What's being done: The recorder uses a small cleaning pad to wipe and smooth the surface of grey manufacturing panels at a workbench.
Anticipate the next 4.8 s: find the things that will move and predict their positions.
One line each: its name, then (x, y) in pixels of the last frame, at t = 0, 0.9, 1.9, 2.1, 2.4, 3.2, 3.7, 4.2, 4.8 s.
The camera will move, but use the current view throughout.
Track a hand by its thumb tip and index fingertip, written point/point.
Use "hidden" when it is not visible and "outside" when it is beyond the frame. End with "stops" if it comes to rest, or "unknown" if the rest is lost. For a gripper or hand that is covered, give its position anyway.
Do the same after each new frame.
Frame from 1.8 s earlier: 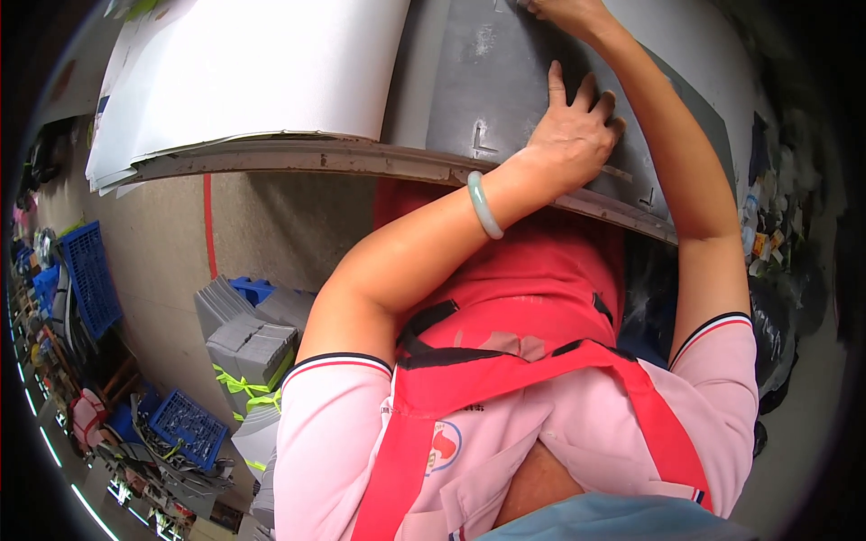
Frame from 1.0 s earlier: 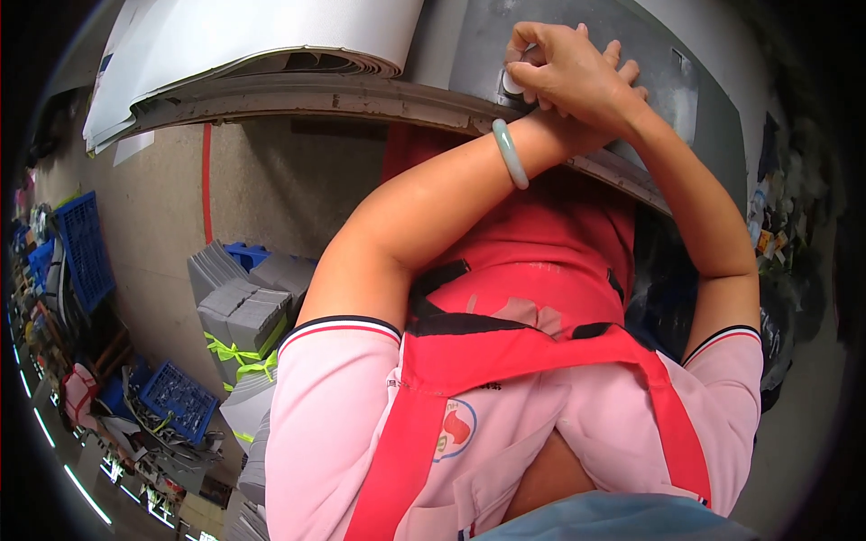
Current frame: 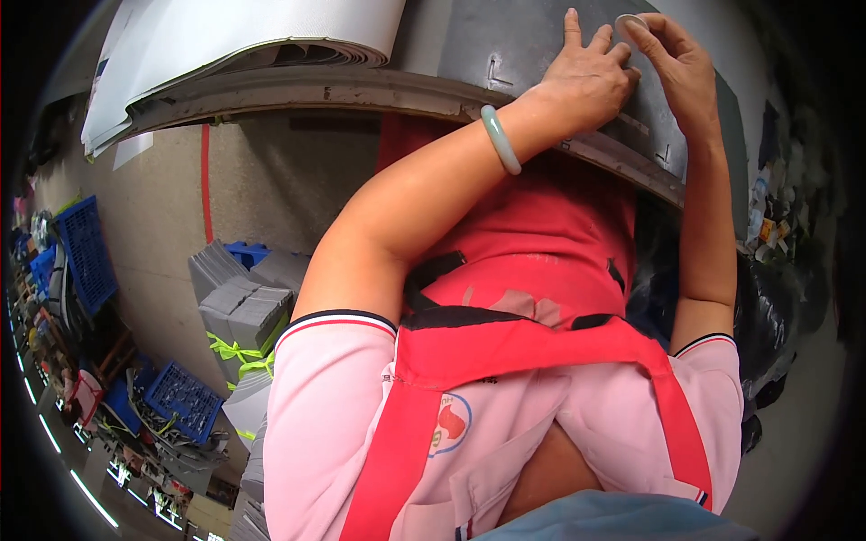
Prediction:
small round white pad: (629, 27) hidden (818, 170) (813, 195) (784, 146) (678, 59) hidden hidden hidden
dark grey template panel with corner slots: (575, 47) (616, 49) (783, 120) (756, 83) (682, 18) (572, 42) (575, 59) stops
grey sheet with white backing: (424, 38) (424, 38) (535, 23) (503, 21) outside outside stops
left hand: (623, 83)/(627, 62) (602, 151)/(623, 143) (697, 88)/(698, 79) unknown
right hand: (633, 28)/(627, 24) (733, 80)/(712, 58) (816, 181)/(814, 152) (812, 188)/(810, 156) (781, 153)/(768, 123) (683, 61)/(680, 65) (676, 50)/(676, 55) (680, 56)/(679, 62) (673, 53)/(672, 60)

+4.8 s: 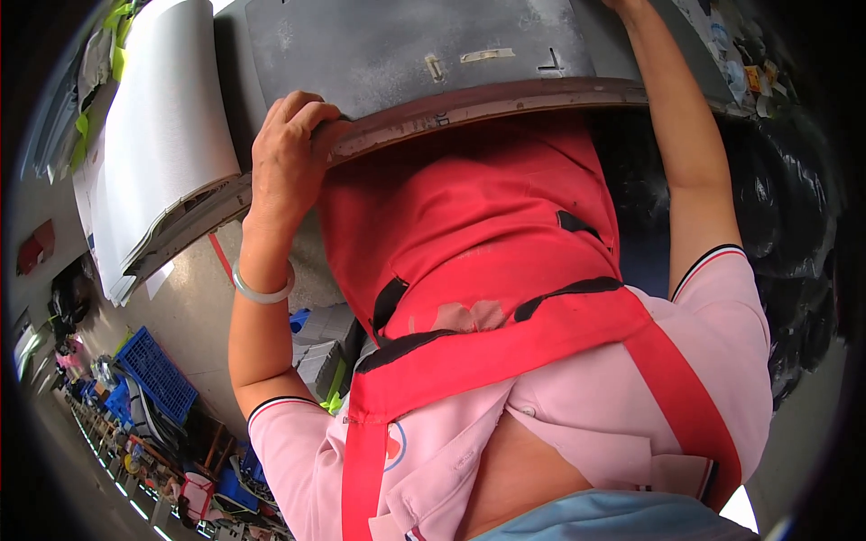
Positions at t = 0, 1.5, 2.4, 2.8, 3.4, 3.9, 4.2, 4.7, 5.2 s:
small round white pad: hidden (562, 56) outside outside outside outside outside outside (328, 72)
right hand: outside (562, 60)/(562, 52) outside outside outside outside outside outside (311, 63)/(323, 59)

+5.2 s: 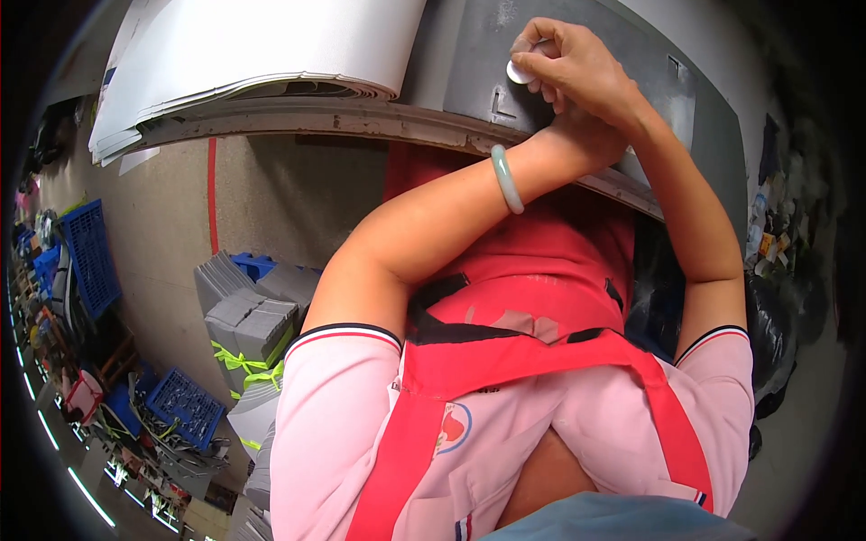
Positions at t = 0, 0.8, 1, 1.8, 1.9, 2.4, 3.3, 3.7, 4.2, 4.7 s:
small round white pad: (520, 72) (512, 99) (520, 101) (701, 101) (699, 102) hidden hidden hidden hidden hidden
dark grey template panel with corner slots: (575, 74) (575, 74) (575, 74) (583, 69) (582, 68) (711, 129) (666, 113) (656, 108) (647, 109) (630, 93)
grey sheet with white backing: (430, 61) (430, 61) (430, 61) (430, 61) (430, 61) (430, 61) (610, 128) (612, 136) (618, 140) (630, 141)
left hand: (630, 127)/(637, 105) (634, 136)/(646, 111) (630, 131)/(644, 108) (633, 122)/(646, 109) (654, 165)/(677, 158) (581, 149)/(590, 137) (575, 129)/(586, 123) (588, 131)/(589, 123) (584, 144)/(589, 129) (568, 137)/(607, 133)
right hand: (516, 54)/(521, 57) (511, 103)/(515, 92) (530, 99)/(535, 88) (705, 110)/(696, 96) (706, 111)/(695, 99) (785, 133)/(765, 103) (767, 134)/(750, 108) (756, 125)/(736, 101) (751, 130)/(727, 106) (758, 146)/(745, 123)

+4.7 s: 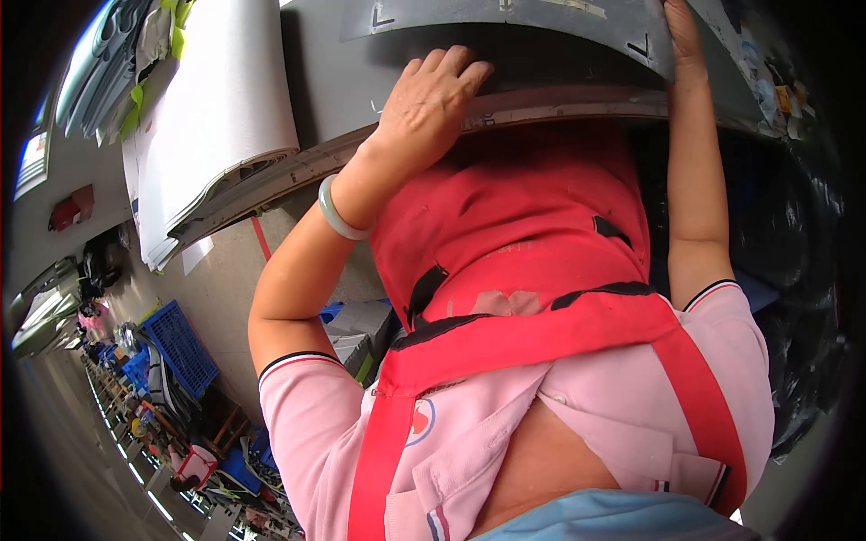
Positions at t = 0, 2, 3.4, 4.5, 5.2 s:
small round white pad: hidden outside hidden (606, 3) (602, 65)
dark grey template panel with corner slots: (528, 11) (507, 22) (474, 51) (458, 39) (458, 39)
grey sheet with white backing: (507, 57) (224, 112) stops
left hand: (460, 93)/(493, 64) (206, 146)/(194, 134) (386, 121)/(379, 113) (511, 36)/(509, 30) (520, 35)/(515, 14)
right hand: outside outside outside (598, 8)/(593, 3) (600, 66)/(598, 59)

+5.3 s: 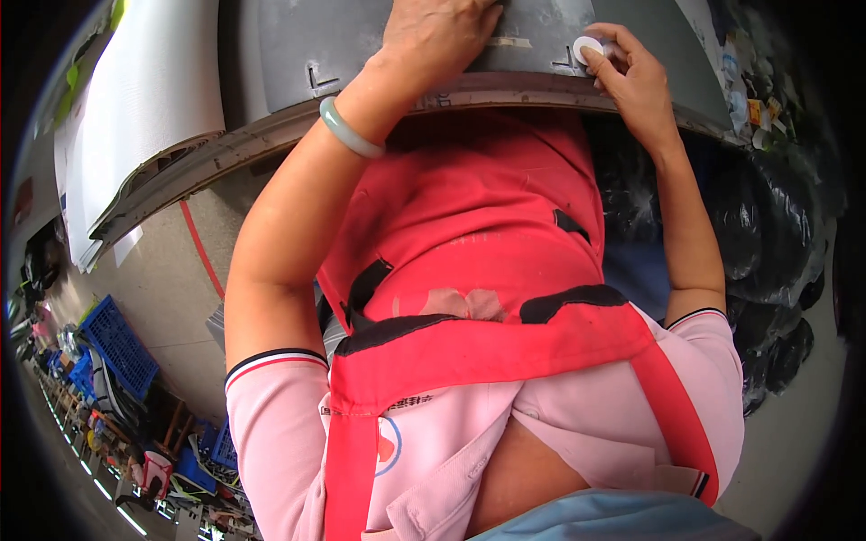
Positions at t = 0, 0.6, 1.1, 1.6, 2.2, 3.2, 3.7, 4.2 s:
small round white pad: (587, 50) outside outside outside hidden (329, 5) (340, 80) (350, 67)
right hand: (582, 52)/(580, 43) outside outside outside outside outside (334, 73)/(335, 61) (343, 65)/(348, 45)

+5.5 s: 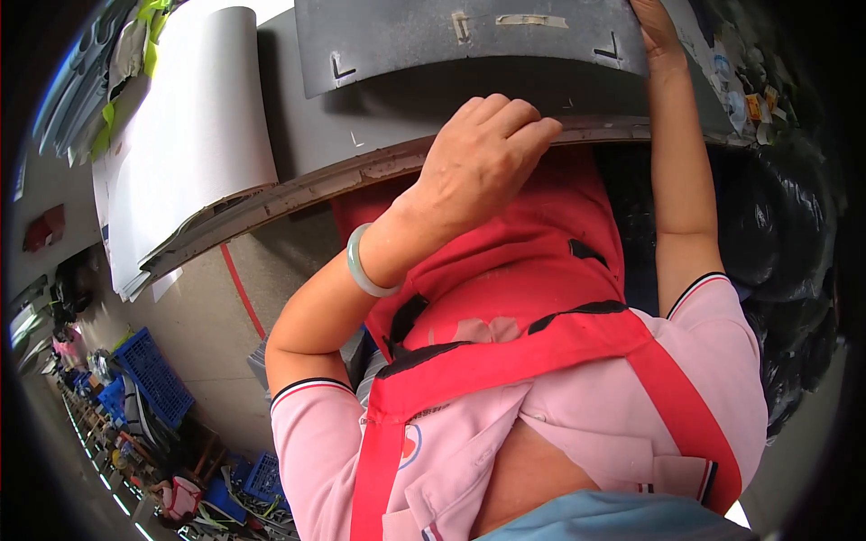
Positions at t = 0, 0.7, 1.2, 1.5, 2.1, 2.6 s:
dark grey template panel with corner slots: (467, 20) (646, 20) outside outside outside outside
grey sheet with white backing: (453, 81) (453, 81) (379, 57) (285, 17) (167, 150) (161, 174)
grey sheet with white backing: hidden hidden (603, 83) outside (207, 88) (207, 88)
left hand: (527, 141)/(546, 117) (479, 123)/(491, 106) (552, 3)/outside (134, 27)/(137, 14) (139, 246)/(138, 242) (99, 265)/(103, 262)
right hand: outside outside outside (664, 3)/outside outside outside

